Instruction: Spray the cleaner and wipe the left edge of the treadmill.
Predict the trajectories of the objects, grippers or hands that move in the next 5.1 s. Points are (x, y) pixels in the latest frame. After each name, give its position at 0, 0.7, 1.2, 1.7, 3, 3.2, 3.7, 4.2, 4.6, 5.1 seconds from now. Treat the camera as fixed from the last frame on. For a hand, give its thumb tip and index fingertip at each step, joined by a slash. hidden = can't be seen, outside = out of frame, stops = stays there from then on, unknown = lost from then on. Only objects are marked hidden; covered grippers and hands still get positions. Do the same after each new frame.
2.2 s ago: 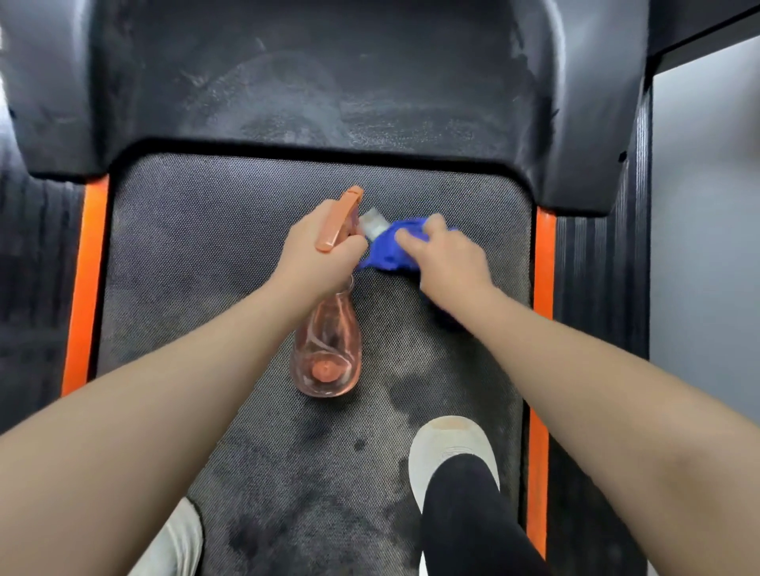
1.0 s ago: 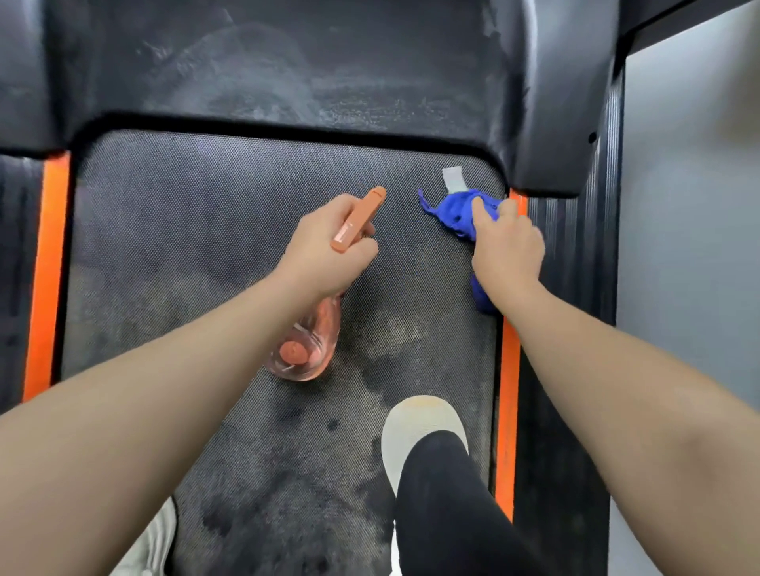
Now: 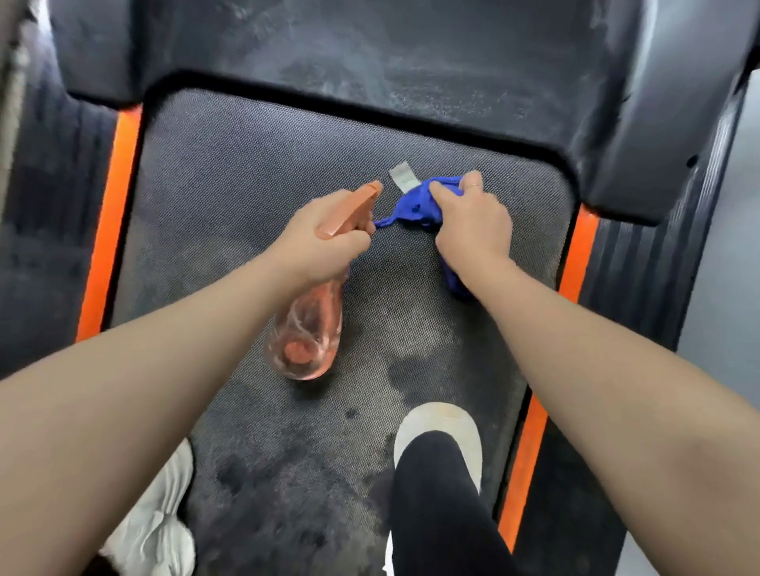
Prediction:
orange spray bottle: (313, 303) (192, 316) (148, 322) (122, 332) (58, 361) (42, 395) (2, 388) (6, 397) outside (33, 400)
blue cloth: (427, 208) (309, 286) (263, 304) (215, 297) (173, 243) (133, 262) (48, 227) (10, 245) (15, 249) (137, 241)
left hand: (364, 237)/(374, 225) (249, 256)/(260, 241) (200, 259)/(214, 250) (157, 252)/(157, 238) (44, 292)/(39, 269) (23, 318)/(5, 297) outside outside outside (43, 306)/(62, 309)
right hand: (451, 219)/(441, 182) (325, 291)/(304, 271) (277, 307)/(254, 285) (220, 289)/(206, 276) (179, 232)/(169, 214) (147, 263)/(124, 230) (63, 224)/(31, 193) (16, 238)/outside (36, 247)/(2, 227) (155, 236)/(125, 217)

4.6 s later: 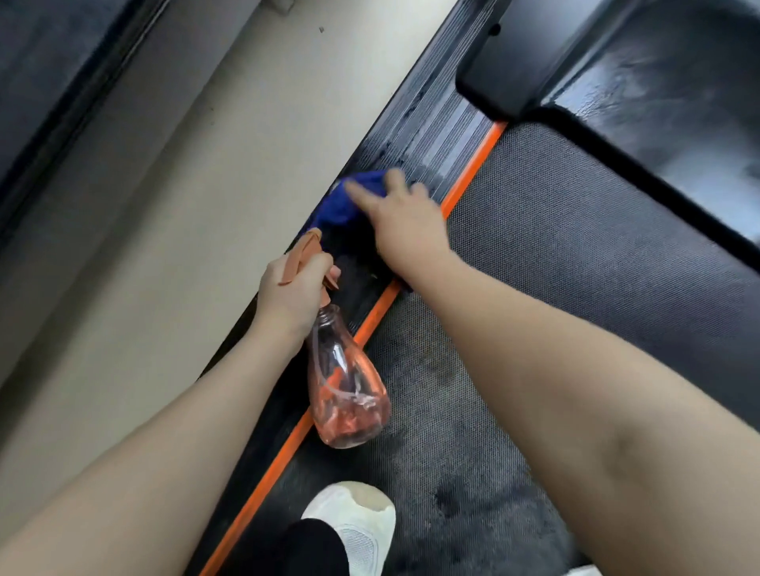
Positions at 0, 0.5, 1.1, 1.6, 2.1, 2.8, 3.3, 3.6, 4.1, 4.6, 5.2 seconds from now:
orange spray bottle: (337, 356) (372, 367) (422, 431) (398, 384) (385, 375) (378, 353) (379, 352) (378, 351) (384, 360) (405, 385) (445, 392)
blue cloth: (351, 202) (467, 240) (607, 325) (466, 329) (442, 324) (457, 231) (440, 261) (457, 253) (471, 275) (483, 336) (570, 372)
left hand: (329, 256)/(346, 259) (427, 281)/(434, 289) (511, 394)/(491, 393) (452, 308)/(432, 314) (421, 299)/(423, 281) (403, 285)/(421, 268) (401, 285)/(421, 264) (401, 285)/(418, 269) (419, 290)/(430, 280) (466, 339)/(483, 328) (547, 370)/(521, 342)
right hand: (379, 210)/(348, 176) (497, 246)/(466, 215) (637, 341)/(619, 299) (479, 343)/(461, 304) (458, 329)/(430, 296) (471, 245)/(459, 212) (451, 276)/(433, 242) (474, 266)/(453, 234) (492, 292)/(478, 255) (500, 353)/(490, 318) (589, 395)/(591, 353)

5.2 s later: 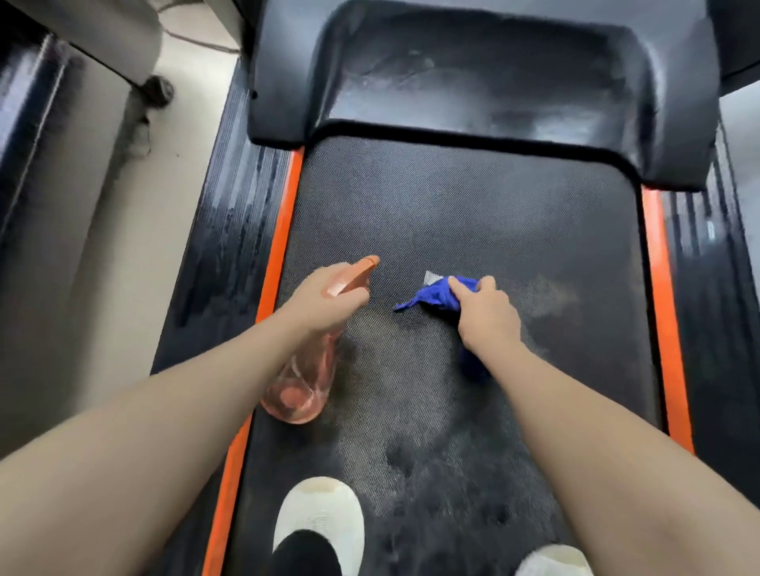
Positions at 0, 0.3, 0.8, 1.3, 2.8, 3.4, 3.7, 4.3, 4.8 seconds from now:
orange spray bottle: (313, 353) (348, 347) (372, 362) (423, 364) (483, 401) (450, 369) (440, 366) (459, 375) (527, 340)
blue cloth: (446, 298) (390, 329) (423, 331) (533, 274) (591, 338) (470, 318) (524, 277) (567, 276) (598, 259)
left hand: (371, 292)/(368, 288) (392, 278)/(382, 278) (424, 295)/(419, 293) (476, 292)/(469, 289) (549, 329)/(531, 331) (485, 290)/(470, 303) (478, 288)/(460, 298) (504, 298)/(485, 301) (577, 268)/(555, 272)
right hand: (467, 307)/(455, 275) (403, 324)/(383, 306) (441, 328)/(412, 310) (549, 278)/(534, 253) (619, 346)/(607, 303) (480, 330)/(463, 298) (536, 282)/(528, 250) (576, 292)/(577, 253) (618, 267)/(604, 242)

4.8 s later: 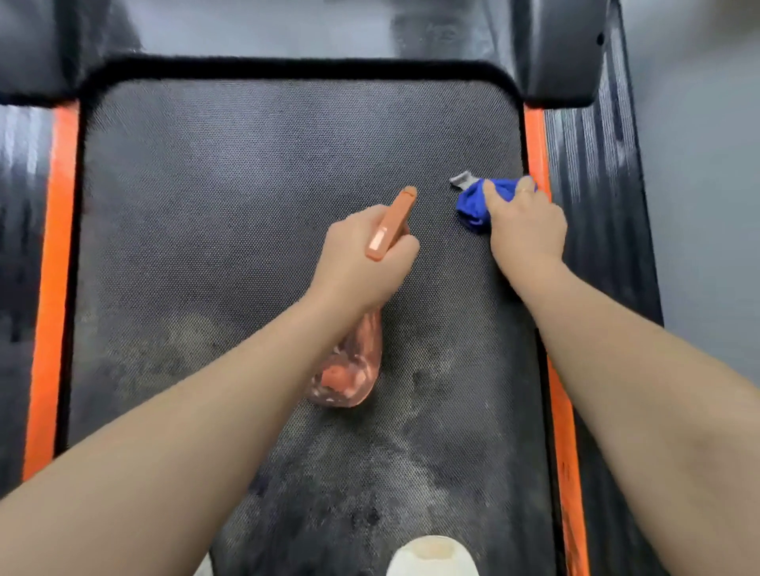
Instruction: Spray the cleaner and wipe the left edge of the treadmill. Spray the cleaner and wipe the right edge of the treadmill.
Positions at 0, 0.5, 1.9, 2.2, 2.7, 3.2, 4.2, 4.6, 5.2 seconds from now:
orange spray bottle: (360, 333) (371, 330) (415, 391) (481, 398) (482, 374) (468, 361) (405, 399) (208, 481) (137, 497)
blue cloth: (483, 205) (493, 210) (555, 296) (677, 319) (573, 259) (570, 290) (462, 306) (324, 335) (289, 344)
left hand: (406, 232)/(398, 237) (431, 231)/(424, 239) (504, 325)/(487, 326) (573, 343)/(560, 343) (568, 303)/(547, 306) (539, 281)/(521, 290) (477, 330)/(460, 319) (275, 389)/(266, 379) (118, 393)/(134, 393)
right hand: (505, 213)/(490, 183) (521, 214)/(521, 189) (570, 279)/(556, 248) (707, 321)/(688, 283) (588, 264)/(563, 238) (589, 296)/(568, 293) (491, 310)/(469, 296) (352, 364)/(331, 336) (296, 335)/(274, 314)

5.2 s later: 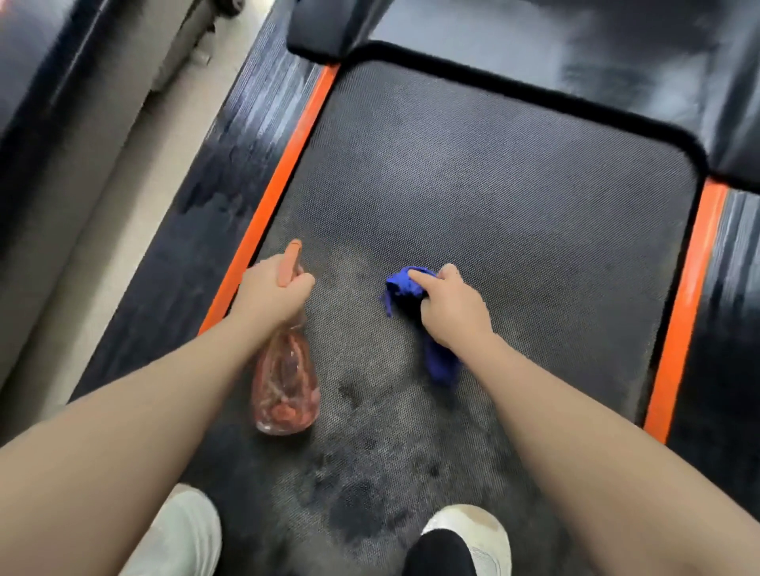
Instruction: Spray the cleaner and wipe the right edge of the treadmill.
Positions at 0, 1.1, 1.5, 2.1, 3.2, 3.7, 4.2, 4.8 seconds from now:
orange spray bottle: (286, 354) hidden hidden (236, 345) (231, 339) (245, 350) (263, 359) (327, 405)
blue cloth: (418, 297) (299, 292) (299, 255) (298, 203) (319, 252) (332, 274) (400, 308) (508, 335)
right hand: (430, 291)/(414, 269) (312, 299)/(290, 274) unknown

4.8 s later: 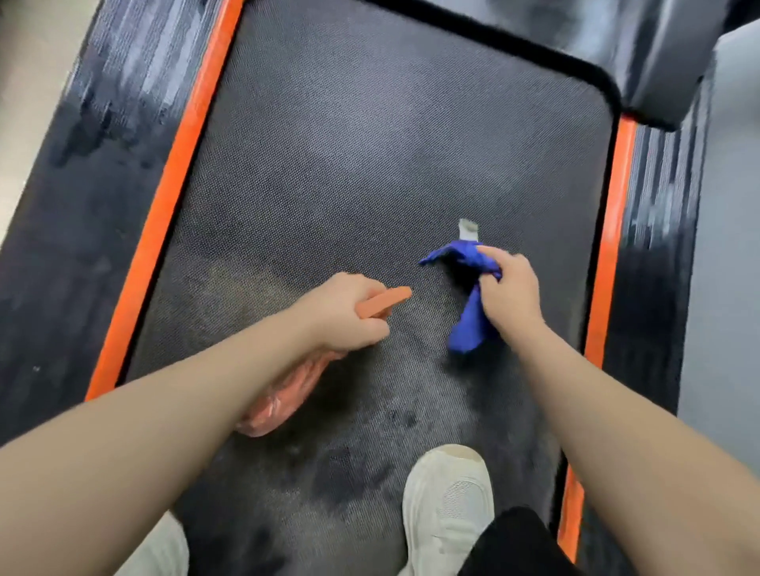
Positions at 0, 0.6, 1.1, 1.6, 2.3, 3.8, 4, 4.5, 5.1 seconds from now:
orange spray bottle: (304, 375) (295, 404) (171, 429) (292, 361) (337, 350) (206, 353) (155, 371) (124, 377) (128, 374)
blue cloth: (471, 283) (460, 298) (364, 278) (377, 313) (499, 286) (340, 256) (265, 316) (222, 316) (197, 315)
left hand: (381, 326)/(377, 324) (366, 332)/(358, 328) (234, 335)/(231, 346) (356, 283)/(355, 277) (403, 279)/(392, 283) (215, 270)/(226, 251) (161, 295)/(186, 268) (115, 300)/(138, 271) (116, 300)/(139, 272)
right hand: (488, 274)/(473, 248) (471, 289)/(461, 261) (374, 277)/(359, 251) (391, 321)/(372, 291) (512, 290)/(513, 259) (354, 267)/(340, 234) (285, 326)/(257, 298) (242, 322)/(213, 298) (218, 311)/(192, 294)

